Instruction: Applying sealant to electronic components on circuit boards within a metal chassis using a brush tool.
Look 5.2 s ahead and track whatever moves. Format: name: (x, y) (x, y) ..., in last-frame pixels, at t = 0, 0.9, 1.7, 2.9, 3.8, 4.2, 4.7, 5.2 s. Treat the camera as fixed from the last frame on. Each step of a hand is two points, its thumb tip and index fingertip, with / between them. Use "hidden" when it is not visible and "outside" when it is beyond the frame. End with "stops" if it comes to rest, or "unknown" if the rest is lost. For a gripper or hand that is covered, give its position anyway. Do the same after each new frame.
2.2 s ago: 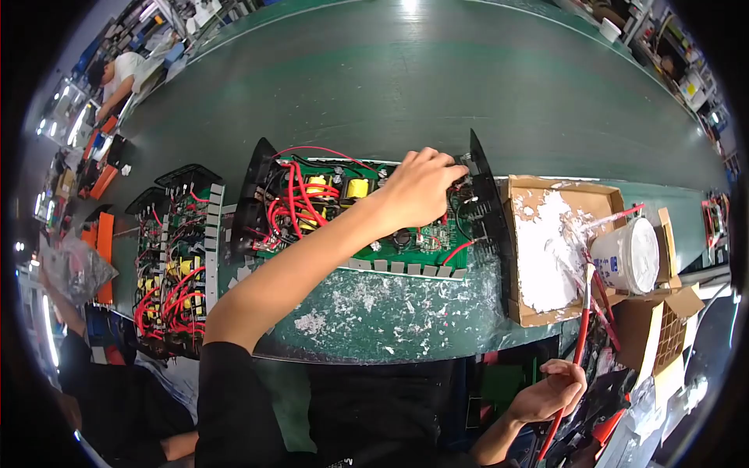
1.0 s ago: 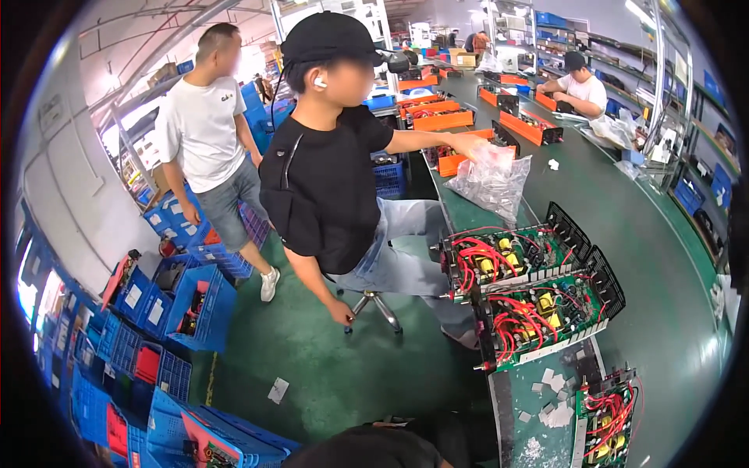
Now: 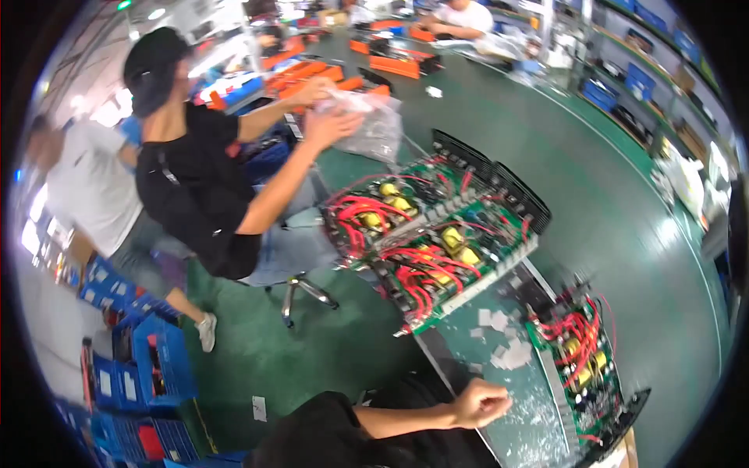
left hand: (506, 399)/(496, 405) (496, 380)/(479, 392) (510, 394)/(494, 402) stops

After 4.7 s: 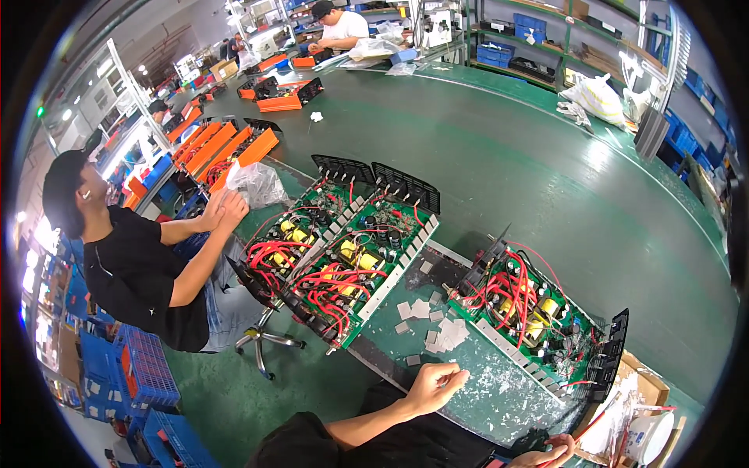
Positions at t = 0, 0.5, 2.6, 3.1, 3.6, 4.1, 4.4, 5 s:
right hand: (570, 447)/(566, 437) (567, 447)/(564, 439) (555, 442)/(558, 437) stops

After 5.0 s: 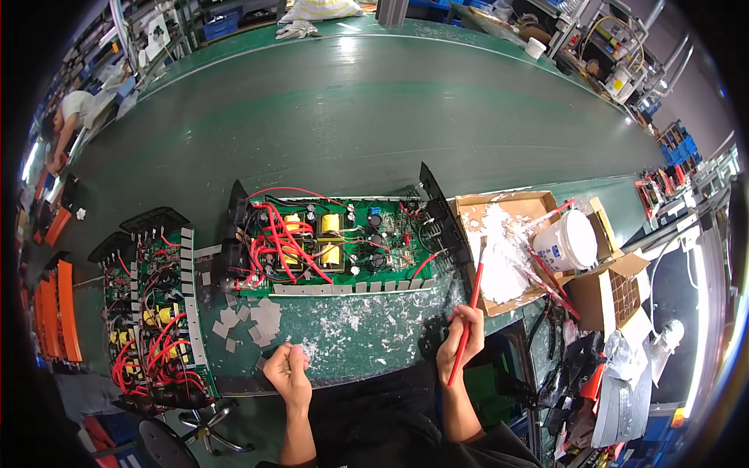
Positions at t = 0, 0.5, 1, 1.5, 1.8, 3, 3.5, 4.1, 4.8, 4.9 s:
red-handled brush: (472, 312) (471, 312) (471, 311) (480, 314) (483, 312) (483, 306) stops
left hand: (294, 346)/(302, 359) (295, 346)/(302, 361) (296, 344)/(305, 358) (312, 345)/(316, 358) (313, 342)/(314, 361) (315, 341)/(316, 358) stops
right hand: (461, 317)/(459, 309) (460, 317)/(458, 309) (462, 316)/(460, 308) (470, 314)/(469, 303) stops

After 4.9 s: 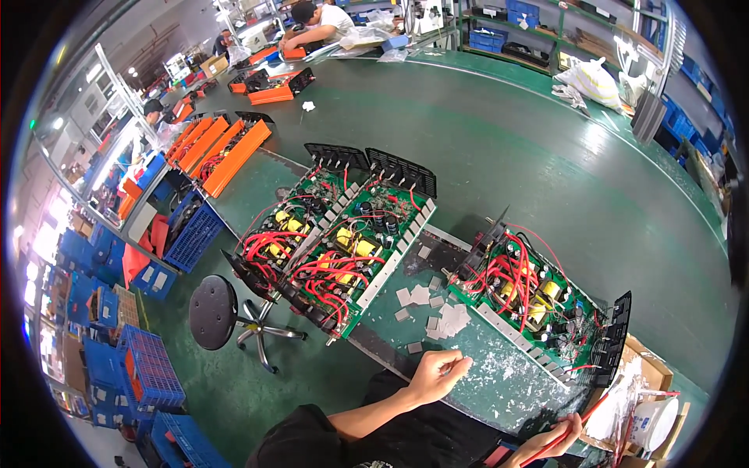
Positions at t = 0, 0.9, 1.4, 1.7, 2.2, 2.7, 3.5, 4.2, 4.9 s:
left hand: (469, 362)/(457, 374) (467, 362)/(456, 374) (467, 362)/(456, 375) (467, 362)/(457, 374) (469, 363)/(456, 375) (467, 363)/(457, 375) (463, 363)/(453, 376) (454, 360)/(446, 372) (453, 358)/(445, 371)

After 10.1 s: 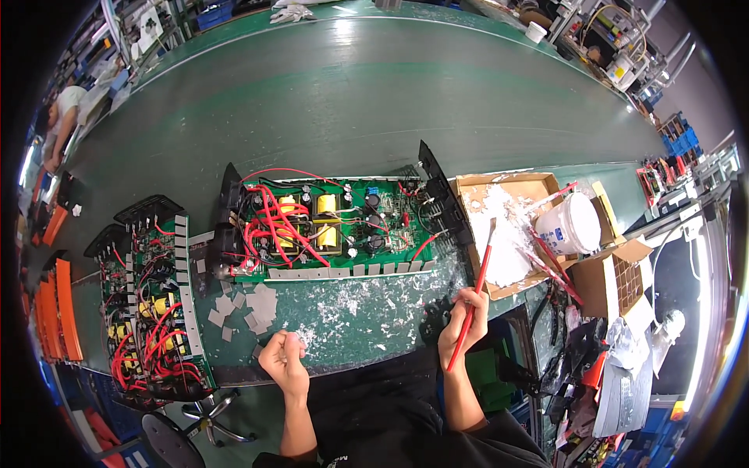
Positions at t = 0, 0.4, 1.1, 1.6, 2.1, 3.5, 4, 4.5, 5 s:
left hand: (290, 334)/(298, 349) (287, 334)/(297, 350) (293, 334)/(302, 347) (308, 332)/(312, 347) (309, 330)/(314, 345) (301, 335)/(306, 345) (267, 310)/(254, 297) (265, 310)/(258, 302) (258, 310)/(253, 306)

